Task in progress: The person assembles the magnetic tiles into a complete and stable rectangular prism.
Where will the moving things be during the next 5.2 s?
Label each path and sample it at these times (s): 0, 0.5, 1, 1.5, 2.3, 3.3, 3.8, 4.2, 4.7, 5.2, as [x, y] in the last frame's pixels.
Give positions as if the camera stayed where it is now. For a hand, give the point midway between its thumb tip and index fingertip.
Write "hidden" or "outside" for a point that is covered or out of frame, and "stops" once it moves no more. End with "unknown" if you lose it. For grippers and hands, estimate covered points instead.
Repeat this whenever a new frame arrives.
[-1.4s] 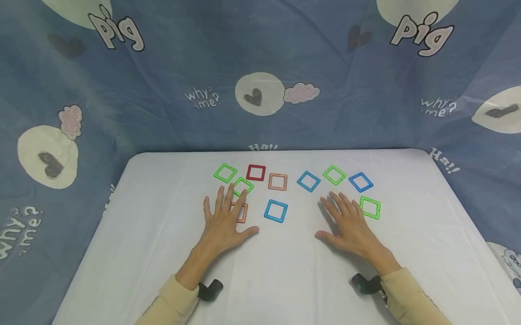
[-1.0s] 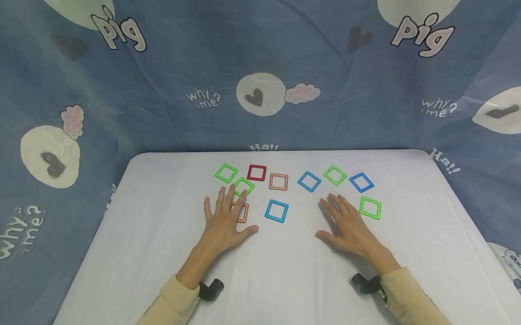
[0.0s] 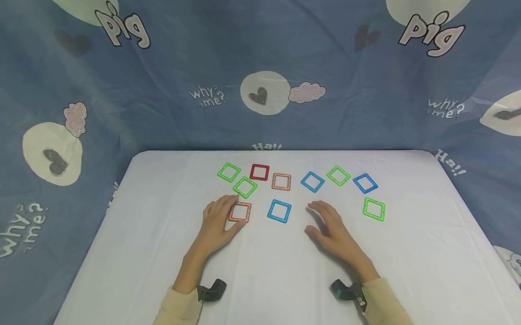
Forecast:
orange square magnetic tile: [240, 212] [240, 212] [240, 212] [240, 213] [240, 215] [263, 220] [272, 217] [277, 215] [282, 215] [285, 214]
blue square magnetic tile: [279, 211] [279, 211] [279, 211] [279, 211] [282, 212] [289, 213] [297, 213] [300, 214] [301, 214] [305, 214]
left hand: [235, 208] [234, 209] [235, 210] [236, 211] [235, 222] [258, 217] [268, 215] [272, 212] [278, 212] [285, 212]
right hand: [299, 216] [285, 214] [276, 212] [274, 211] [277, 214] [282, 218] [291, 217] stops

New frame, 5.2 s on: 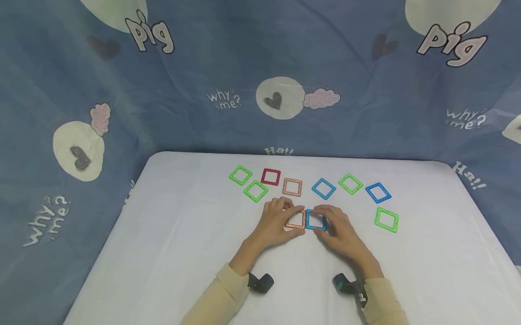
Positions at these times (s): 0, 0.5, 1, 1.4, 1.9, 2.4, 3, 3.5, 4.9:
left hand: [296, 217] [295, 218] [295, 219] [294, 214] [283, 199] [274, 180] [272, 185] [271, 184] [271, 179]

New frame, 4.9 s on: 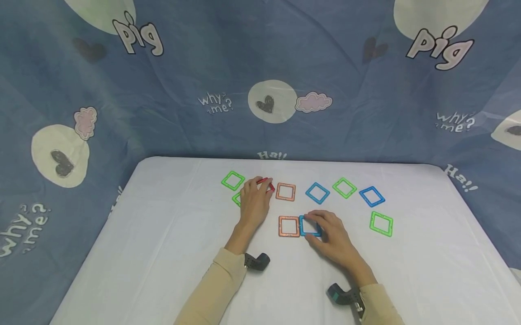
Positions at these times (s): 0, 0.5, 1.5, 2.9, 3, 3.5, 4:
red square magnetic tile: [265, 184] [262, 179] [271, 182] [275, 198] [276, 201] [278, 209] [277, 216]
left hand: [264, 184] [263, 178] [269, 180] [271, 196] [272, 198] [275, 207] [275, 213]

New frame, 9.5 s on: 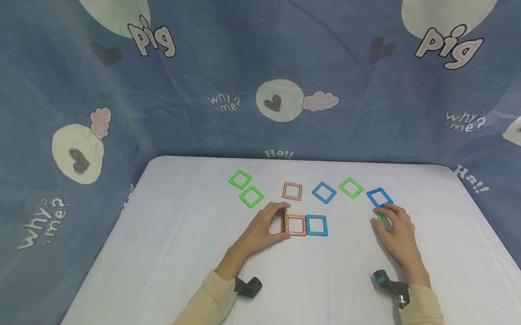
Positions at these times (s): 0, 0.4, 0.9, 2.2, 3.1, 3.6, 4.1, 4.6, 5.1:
green square magnetic tile: [389, 224] [389, 224] [392, 225] [399, 220] [400, 217] [396, 215] [390, 214] [379, 212] [368, 211]
right hand: [366, 214] [367, 216] [369, 217] [385, 210] [390, 209] [387, 208] [382, 208] [370, 207] [363, 206]

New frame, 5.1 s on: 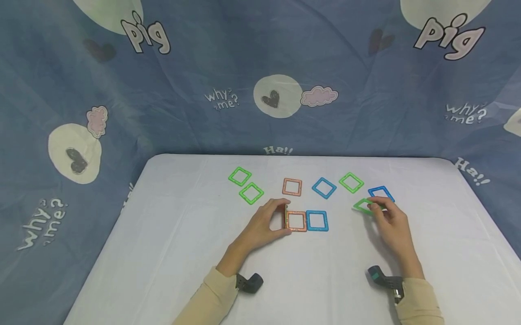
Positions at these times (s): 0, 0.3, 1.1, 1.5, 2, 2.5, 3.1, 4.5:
green square magnetic tile: [368, 207] [363, 207] [347, 204] [340, 203] [332, 202] [325, 203] [321, 204] [312, 207]
right hand: [362, 201] [357, 201] [339, 200] [332, 198] [325, 198] [317, 197] [312, 199] [302, 202]

